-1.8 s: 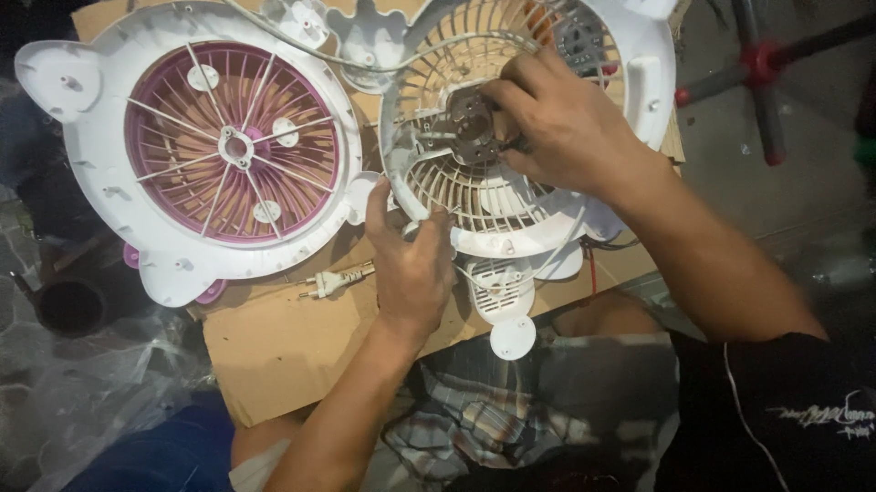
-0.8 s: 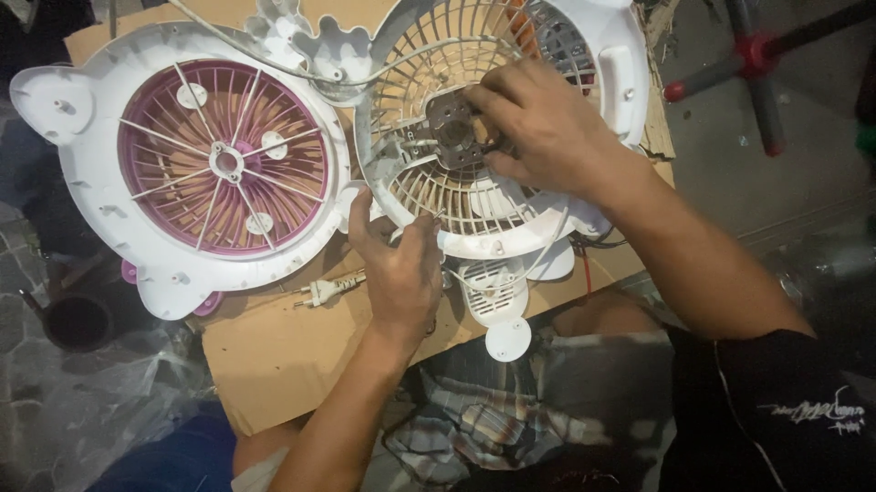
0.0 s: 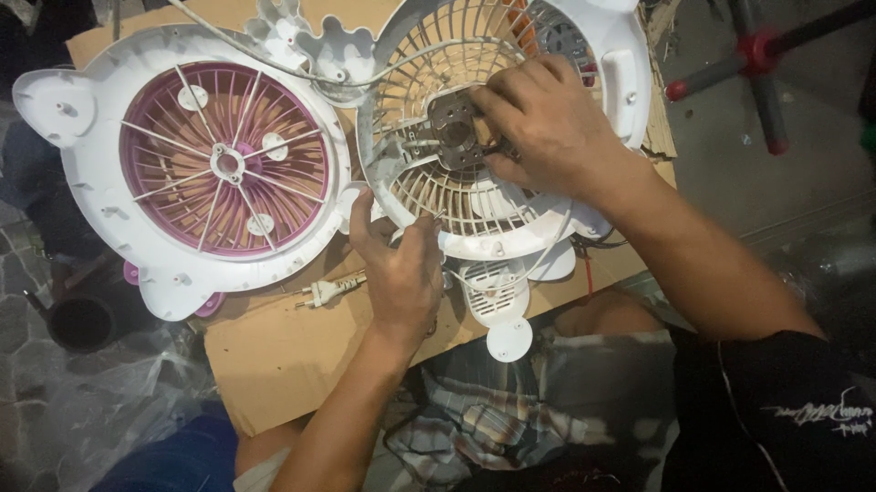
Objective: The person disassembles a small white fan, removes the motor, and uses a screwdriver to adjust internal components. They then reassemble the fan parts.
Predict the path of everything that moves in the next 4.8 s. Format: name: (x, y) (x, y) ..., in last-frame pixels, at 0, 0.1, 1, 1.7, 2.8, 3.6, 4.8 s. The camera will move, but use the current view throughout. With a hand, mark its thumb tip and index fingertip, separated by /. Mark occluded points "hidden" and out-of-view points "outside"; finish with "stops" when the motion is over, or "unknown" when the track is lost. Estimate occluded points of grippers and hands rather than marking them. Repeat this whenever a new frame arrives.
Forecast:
left hand: (432, 222)/(422, 245) (434, 224)/(421, 239) (435, 226)/(427, 236) (433, 221)/(422, 248) (416, 229)/(409, 232) (417, 228)/(413, 226) (425, 228)/(418, 231)
right hand: (491, 160)/(476, 87) (493, 160)/(476, 88) (487, 163)/(471, 91) (484, 161)/(468, 84) (480, 158)/(469, 89) (479, 161)/(466, 88) (477, 164)/(458, 92)

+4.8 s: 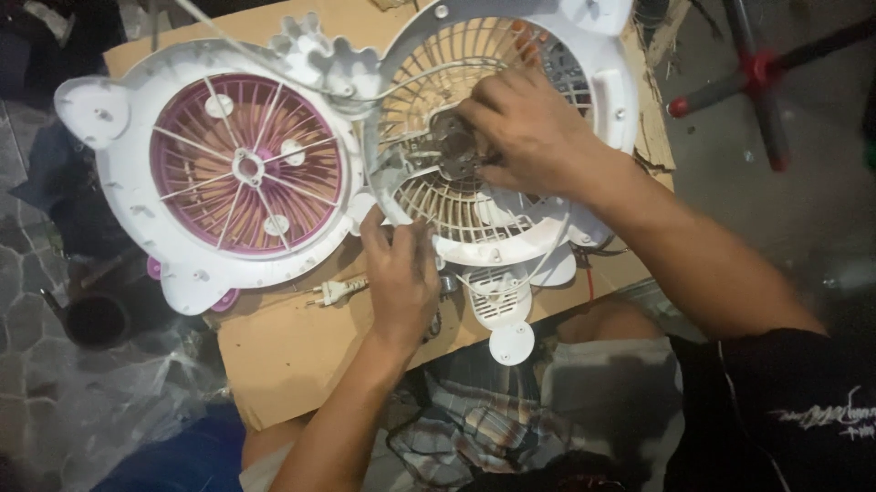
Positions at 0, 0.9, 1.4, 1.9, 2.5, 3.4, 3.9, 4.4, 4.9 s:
fan motor with yellow coil: (464, 142) (465, 130) (445, 146) (441, 147) (462, 128) (453, 125) (450, 141) stops
white fan housing with white grille: (500, 131) (487, 131) (486, 133) (482, 131) (482, 127) (470, 132) (473, 131) (478, 131) (482, 126)
left hand: (427, 233)/(421, 236) (417, 233)/(413, 226) (418, 235)/(408, 235) (413, 233)/(405, 232) (416, 225)/(410, 220) (450, 242)/(442, 238) (445, 242)/(441, 239) (451, 248)/(446, 244) (458, 248)/(448, 239)
right hand: (478, 174)/(461, 106) (483, 153)/(475, 78) (458, 182)/(467, 107) (465, 183)/(431, 83) (460, 163)/(457, 84) (456, 162)/(448, 89) (458, 175)/(443, 102) (455, 179)/(433, 109) (464, 174)/(435, 104)

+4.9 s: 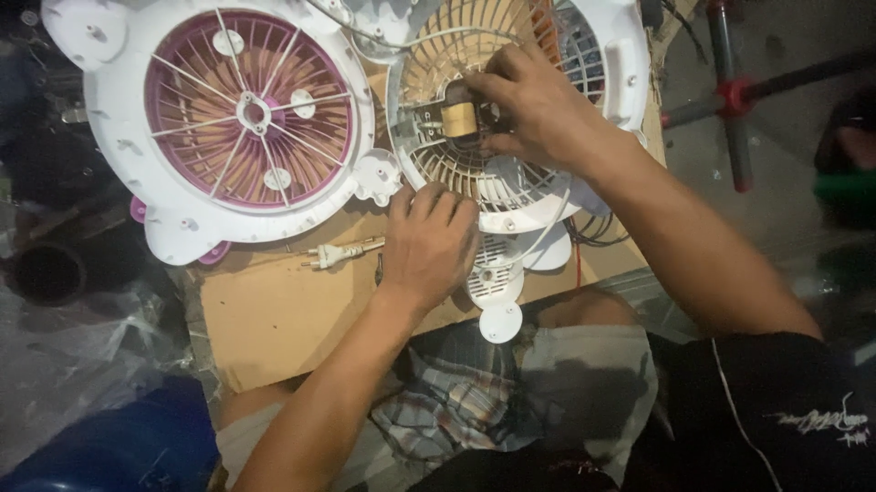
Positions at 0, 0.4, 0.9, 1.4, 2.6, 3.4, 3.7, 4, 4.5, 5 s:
fan motor with yellow coil: (474, 116) (476, 116) (477, 119) (477, 123) (490, 108) (490, 118) (487, 119) (491, 116) (503, 109) (514, 100)
left hand: (476, 222)/(468, 212) (470, 224)/(464, 217) (472, 225)/(466, 220) (472, 227)/(466, 220) (478, 217)/(469, 213) (474, 218)/(464, 215) (475, 218)/(463, 215) (477, 220)/(466, 215) (477, 218)/(472, 212) (488, 222)/(486, 199)
right hand: (484, 151)/(465, 76) (500, 150)/(492, 71) (493, 154)/(488, 76) (495, 159)/(494, 80) (505, 144)/(502, 69) (504, 156)/(502, 84) (504, 154)/(498, 85) (500, 154)/(488, 78) (513, 145)/(503, 73) (512, 134)/(518, 73)

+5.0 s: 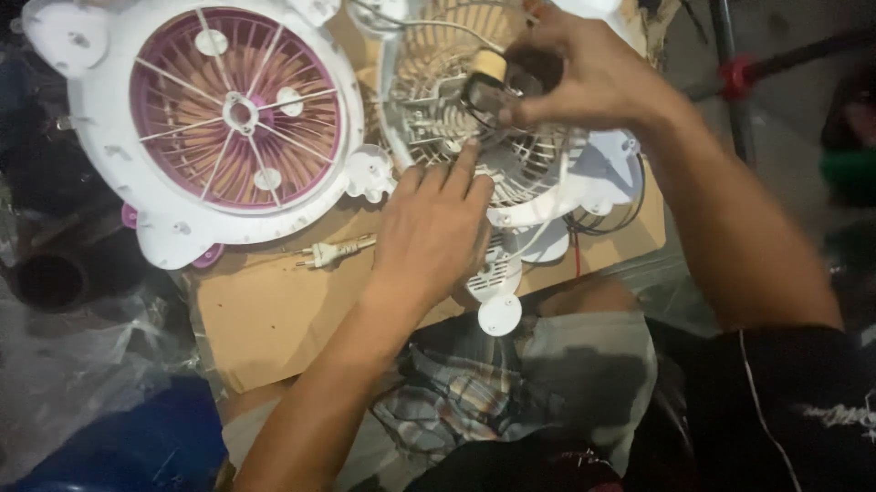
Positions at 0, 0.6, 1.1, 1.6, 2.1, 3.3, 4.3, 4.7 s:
fan motor with yellow coil: (502, 85) (524, 78) (514, 81) (503, 100) (484, 105) (476, 110) (471, 111) (478, 104)
white fan housing with white grille: (504, 98) (521, 103) stops
left hand: (479, 214)/(476, 190) (495, 190)/(492, 176) (493, 164)/(484, 148) (468, 185)/(473, 149) (458, 205)/(455, 197) (463, 223)/(453, 214) stops
right hand: (501, 121)/(507, 56) (515, 107)/(532, 83) (507, 112)/(511, 78) (509, 138)/(504, 85) (494, 138)/(481, 67) (492, 153)/(487, 71) (490, 151)/(479, 72) (500, 144)/(484, 60)

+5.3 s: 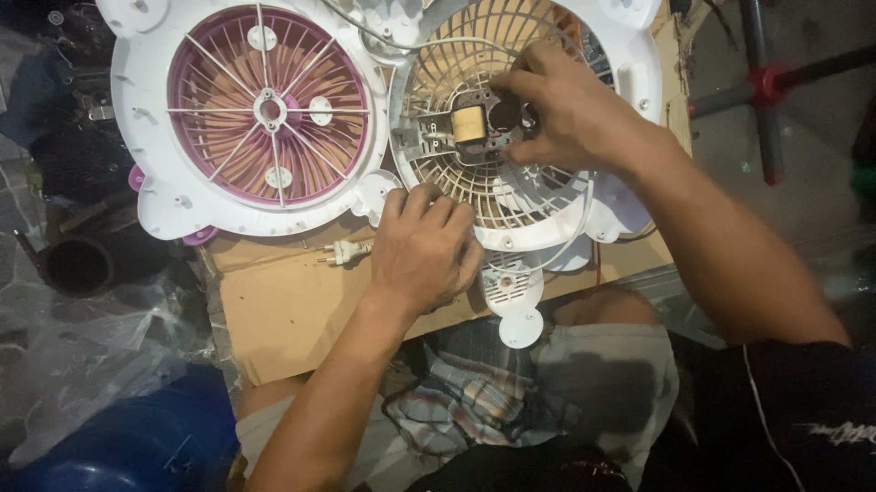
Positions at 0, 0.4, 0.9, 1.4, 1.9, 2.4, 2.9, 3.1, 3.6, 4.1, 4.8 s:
white fan housing with white grille: (523, 116) (522, 121) (526, 121) (534, 113) (534, 115) (529, 115) (519, 113) (516, 113) (516, 114) (513, 117) (542, 104)
left hand: (472, 233)/(460, 222) (469, 233)/(459, 222) (471, 235)/(458, 224) (469, 231)/(461, 223) (470, 227)/(461, 221) (478, 207)/(477, 193) (484, 202)/(475, 179) (486, 202)/(476, 179) (483, 202)/(476, 181) (480, 202)/(472, 180) (327, 160)/(329, 149)
right hand: (503, 158)/(492, 77) (501, 163)/(489, 85) (484, 160)/(473, 99) (508, 153)/(493, 89) (513, 147)/(490, 90) (494, 203)/(486, 190) (504, 117)/(518, 101) (501, 94)/(518, 92) (486, 96)/(515, 109) (506, 103)/(517, 94) (520, 103)/(522, 91)

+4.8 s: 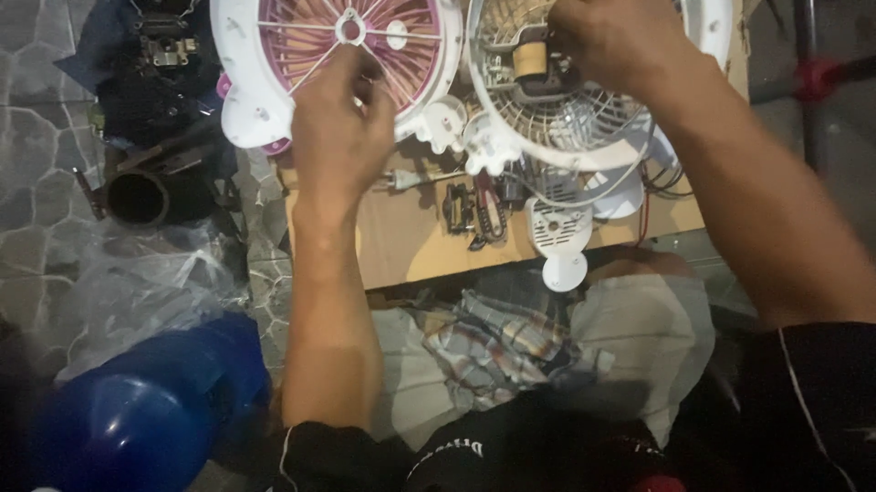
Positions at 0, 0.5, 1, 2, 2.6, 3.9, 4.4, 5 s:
fan motor with yellow coil: (543, 61) (566, 46) (614, 12) stops
white fan housing with white grille: (593, 45) (613, 40) (655, 31) stops
white fan cover with pink grille: (350, 29) (378, 14) (377, 1) (377, 1) outside outside outside outside
screwdriver with red and white striped handle: (487, 205) (487, 205) (487, 205) (591, 119) (801, 150) outside outside outside
left hand: (372, 83)/(375, 73) (395, 64)/(390, 62) (436, 124)/(439, 126) (410, 147)/(409, 126) (377, 118)/(374, 84) (353, 119)/(357, 118) (349, 113)/(342, 121) (356, 116)/(347, 108)

